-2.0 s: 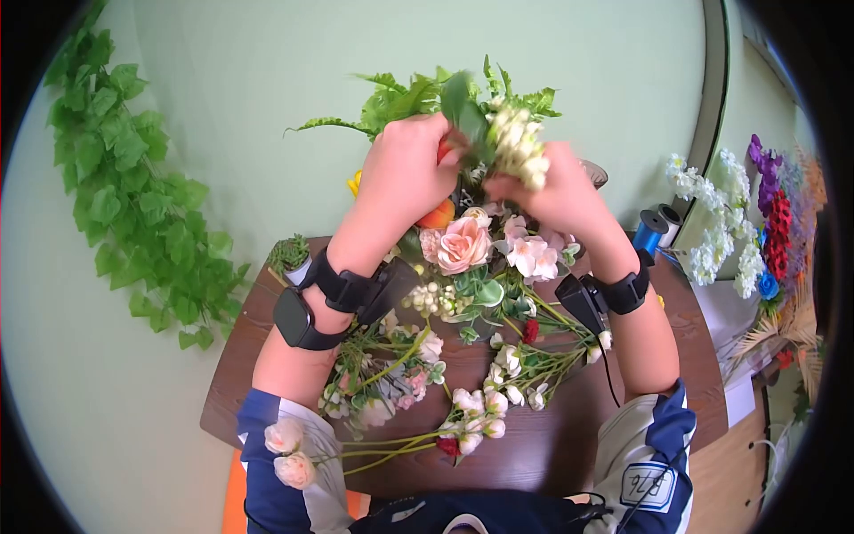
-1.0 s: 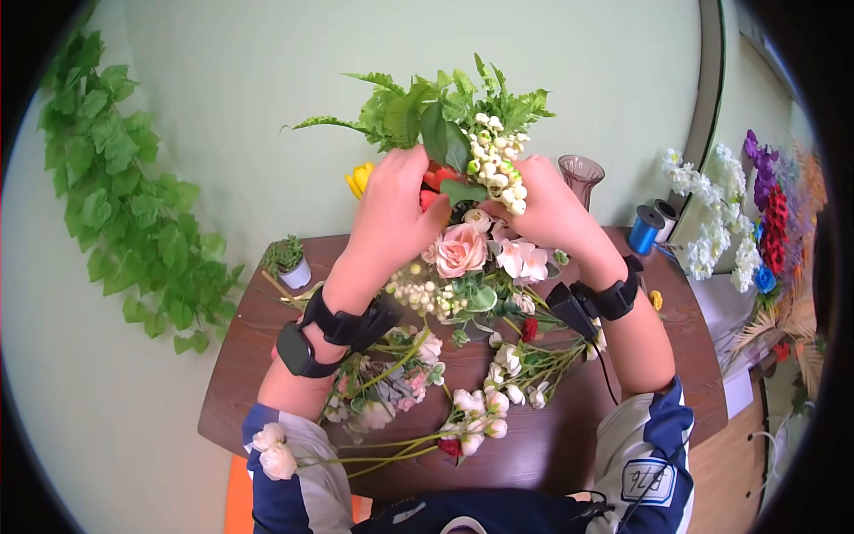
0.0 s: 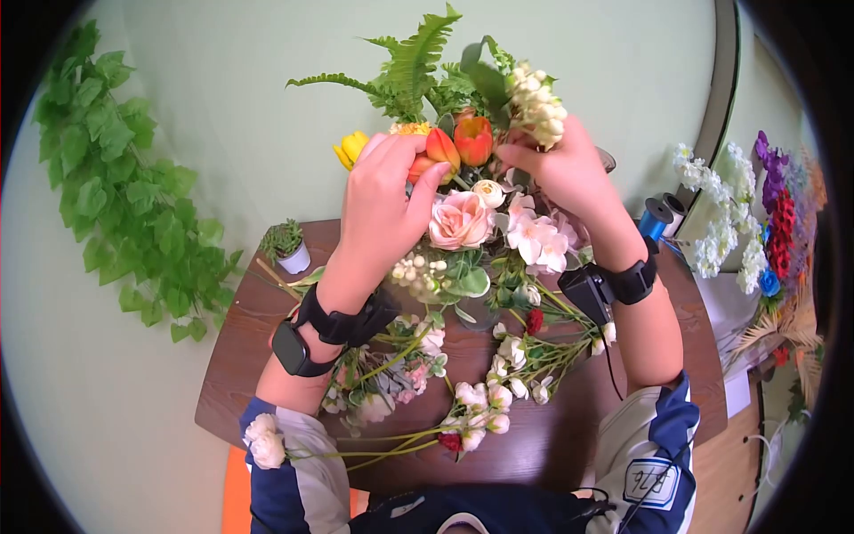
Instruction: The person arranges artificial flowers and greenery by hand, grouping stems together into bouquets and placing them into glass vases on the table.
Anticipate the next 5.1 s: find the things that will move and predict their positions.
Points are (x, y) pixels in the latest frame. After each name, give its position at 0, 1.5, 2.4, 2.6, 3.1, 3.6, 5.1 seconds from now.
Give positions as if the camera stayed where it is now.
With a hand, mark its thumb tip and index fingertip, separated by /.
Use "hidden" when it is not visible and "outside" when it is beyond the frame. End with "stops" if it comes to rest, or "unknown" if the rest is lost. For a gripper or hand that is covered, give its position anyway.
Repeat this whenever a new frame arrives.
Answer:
white berry sprig with leaves: (531, 104) (515, 168) (509, 148) (517, 163) (517, 163) (517, 163) (478, 148)
glass vase with mixed flowers and ferns: (464, 214) (464, 214) (464, 214) (464, 214) (464, 214) (464, 214) (441, 202)
left hand: (443, 168)/(432, 148) (433, 169)/(421, 154) (456, 214)/(429, 181) (480, 224)/(471, 154) (460, 252)/(457, 186) (373, 303)/(362, 263) (404, 355)/(385, 318)
right hand: (502, 148)/(511, 148) (505, 197)/(500, 186) (518, 181)/(510, 170) (561, 189)/(547, 154) (511, 259)/(504, 231) (396, 481)/(373, 447) (442, 257)/(468, 223)

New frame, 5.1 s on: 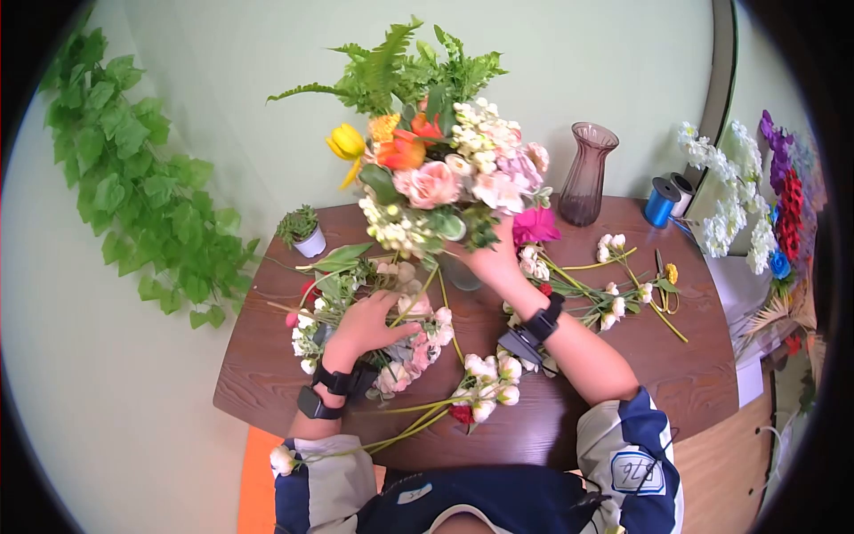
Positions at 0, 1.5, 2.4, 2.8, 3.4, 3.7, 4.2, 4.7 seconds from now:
white berry sprig with leaves: (480, 128) (439, 111) (386, 115) (385, 112) (384, 112) (386, 110) (372, 116) (372, 115)
glass vase with mixed flowers and ferns: (447, 180) (416, 165) (369, 162) (370, 164) (372, 163) (378, 157) (365, 166) (366, 161)
red tulip with leaves: hidden (371, 252) (371, 252) (371, 252) (382, 250) (392, 265) (383, 271) (451, 251)
left hand: (416, 329)/(397, 294) (424, 306)/(420, 287) (402, 296)/(391, 272) (232, 230)/(234, 229) (311, 289)/(309, 281) (312, 303)/(313, 295) (353, 291)/(363, 276) (359, 249)/(365, 245)
right hand: (450, 232)/(473, 199) (418, 214)/(432, 170) (375, 212)/(384, 174) (380, 209)/(395, 161) (379, 207)/(405, 158) (380, 198)/(408, 150) (374, 215)/(401, 164) (332, 370)/(366, 344)

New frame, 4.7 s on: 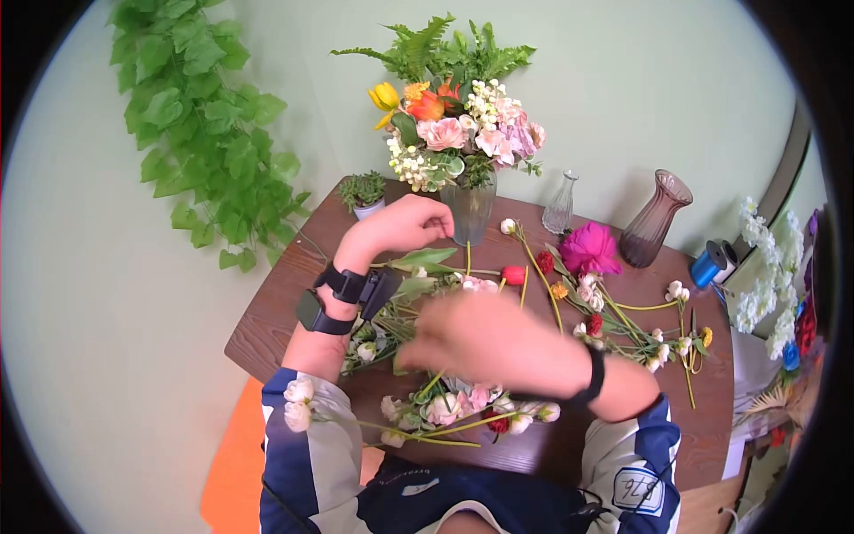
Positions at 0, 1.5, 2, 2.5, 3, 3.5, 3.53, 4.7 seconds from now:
pink rose and hydrangea bouquet: (440, 380) (440, 380) (440, 380) (440, 380) (491, 312) (466, 244) (475, 251) (572, 327)
cream flower stem with long stalk: (424, 390) (424, 390) (424, 390) (424, 390) (465, 327) (429, 317) (433, 318) (488, 387)
left hand: (442, 233)/(448, 231) (336, 386)/(339, 310) (396, 349)/(406, 310) (397, 333)/(407, 287) (418, 281)/(420, 271) (412, 275)/(408, 268) (417, 278)/(415, 270) (478, 325)/(485, 313)
right hand: (407, 360)/(443, 338) (480, 307)/(485, 306) (517, 351)/(508, 297) (503, 388)/(489, 381) (642, 300)/(630, 281) (623, 311)/(627, 293) (621, 307)/(626, 287) (610, 316)/(615, 296)

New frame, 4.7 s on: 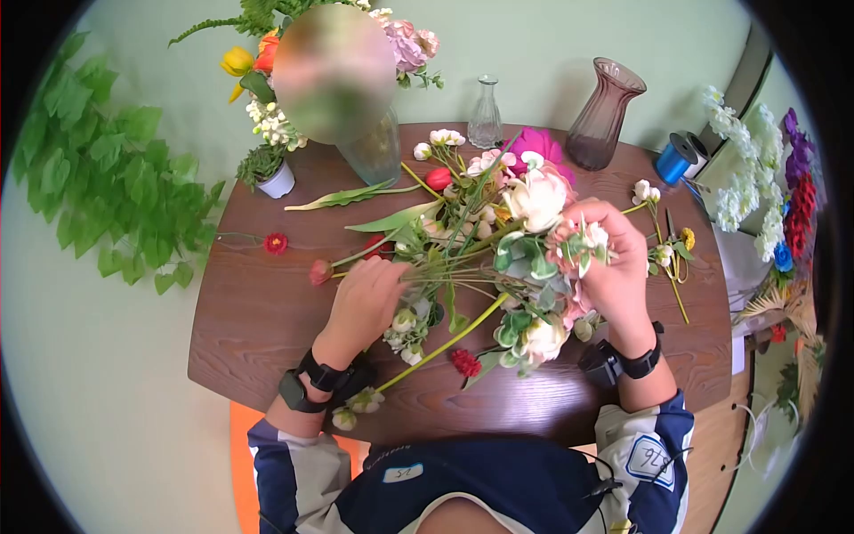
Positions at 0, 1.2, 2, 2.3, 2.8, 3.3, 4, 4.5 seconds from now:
pink rose and hydrangea bouquet: (520, 260) (317, 150) (313, 142) (281, 171) (262, 193) (320, 166) (325, 155) (294, 141)
white ranunculus bunch with greenery: (411, 320) (411, 320) (411, 320) (411, 320) (411, 320) (473, 294) (648, 217) (625, 206)
cream flower stem with long stalk: (427, 358) (420, 384) (442, 262) (539, 176) (522, 192) stops
red carnation stem: hidden (360, 351) (358, 353) (357, 351) (355, 350) (387, 354) (390, 358) (388, 363)
left hand: (402, 284)/(405, 269) (331, 246)/(343, 240) (325, 245)/(347, 242) (309, 255)/(325, 243) (299, 254)/(312, 249) (307, 246)/(325, 255) (309, 251)/(304, 239) (314, 245)/(323, 255)
right hand: (561, 248)/(562, 220) (468, 320)/(453, 297) (511, 286)/(507, 276) (543, 232)/(548, 222) (450, 291)/(453, 250) (445, 260)/(433, 256) (778, 235)/(763, 185) (749, 207)/(736, 164)

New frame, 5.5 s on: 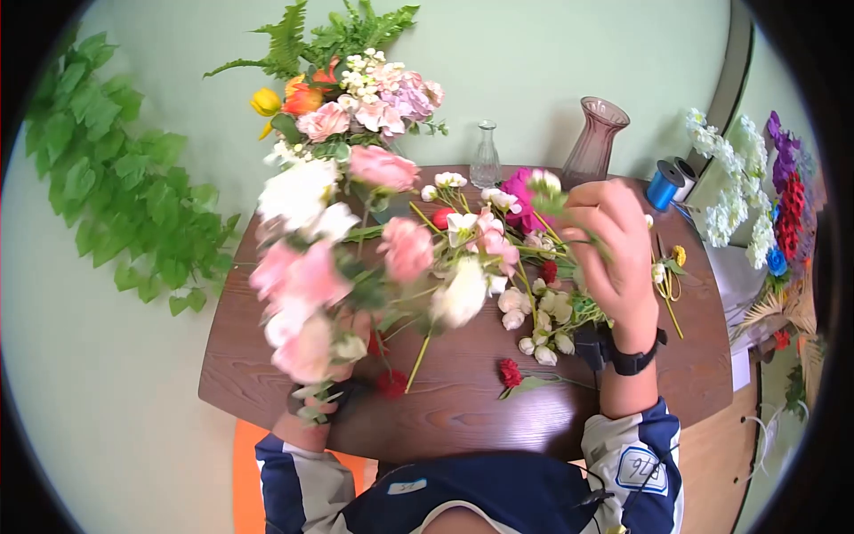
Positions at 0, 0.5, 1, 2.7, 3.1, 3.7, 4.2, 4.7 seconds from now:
pink rose and hydrangea bouquet: (347, 254) (342, 233) (315, 239) (286, 273) (268, 248) (244, 268) (247, 264) (234, 266)
white ranunculus bunch with greenery: (560, 220) (590, 248) (603, 123) (360, 265) (338, 257) (310, 285) (310, 284) (292, 281)
purple ribbed glass vase: (595, 140) (595, 140) (595, 140) (595, 140) (590, 151) (570, 126) (439, 330) (422, 333)
red carnation stem: (391, 383) (390, 385) (405, 401) (420, 443) (423, 430) (425, 430) (423, 434) (418, 434)
left hand: (375, 314)/(374, 315) (376, 296)/(370, 301) (393, 317)/(373, 305) (355, 295)/(354, 315) (345, 289)/(336, 305) (311, 280)/(315, 302) (313, 281)/(320, 297) (318, 288)/(315, 312)
right hand: (569, 236)/(575, 219) (618, 247)/(617, 229) (563, 232)/(559, 209) (470, 323)/(469, 314) (609, 111)/(612, 95) (596, 121)/(599, 115) (505, 355)/(481, 344) (472, 370)/(462, 349)

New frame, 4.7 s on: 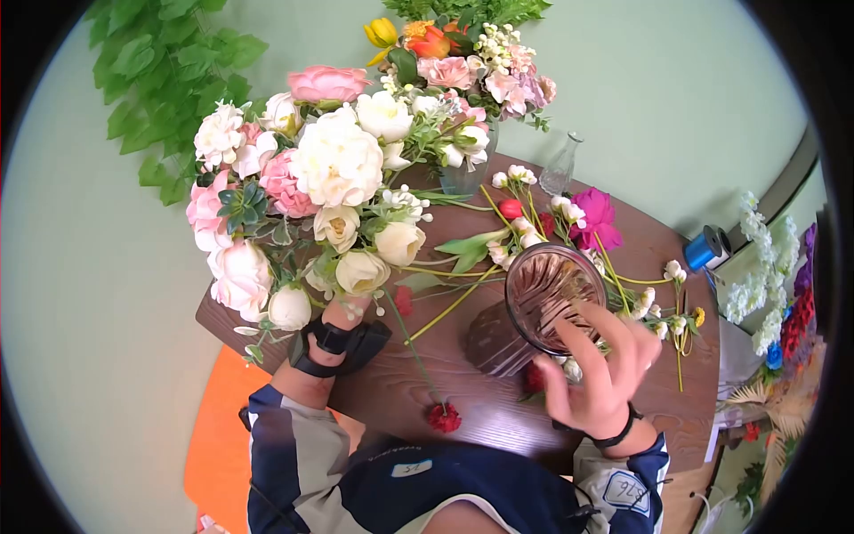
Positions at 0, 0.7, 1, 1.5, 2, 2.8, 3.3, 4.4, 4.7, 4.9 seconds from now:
pink rose and hydrangea bouquet: (294, 187) (317, 166) (301, 169) (325, 152) (383, 141) (330, 156) (330, 151) (230, 185) (251, 186) (306, 180)
white ranunculus bunch with greenery: (371, 220) (308, 207) (310, 200) (292, 186) (326, 163) (260, 172) (273, 178) (179, 241) (199, 232) (241, 222)
red carnation stem: (443, 417) (425, 391) (546, 457) (633, 289) hidden hidden hidden hidden hidden hidden
white bud stem with long leaf: hidden hidden hidden hidden hidden (495, 147) (703, 129) (626, 254) stops
dusky pink tulip: hidden hidden (408, 283) (408, 283) (408, 283) (408, 283) (408, 283) (386, 263) (392, 281) (391, 163)
left hand: (379, 237)/(370, 261) (402, 231)/(387, 247) (382, 209)/(364, 239) (394, 230)/(374, 248) (418, 260)/(399, 265) (382, 241)/(386, 198) (358, 212)/(356, 198) (270, 214)/(278, 197) (298, 211)/(297, 222) (293, 224)/(295, 219)
right hand: (553, 363)/(561, 340) (459, 413)/(443, 395) (540, 410)/(530, 399) (665, 258)/(655, 238) (489, 417)/(470, 398) (477, 300)/(464, 276) (714, 232)/(704, 213) (500, 263)/(488, 243) (495, 266)/(489, 246) (506, 229)/(512, 219)

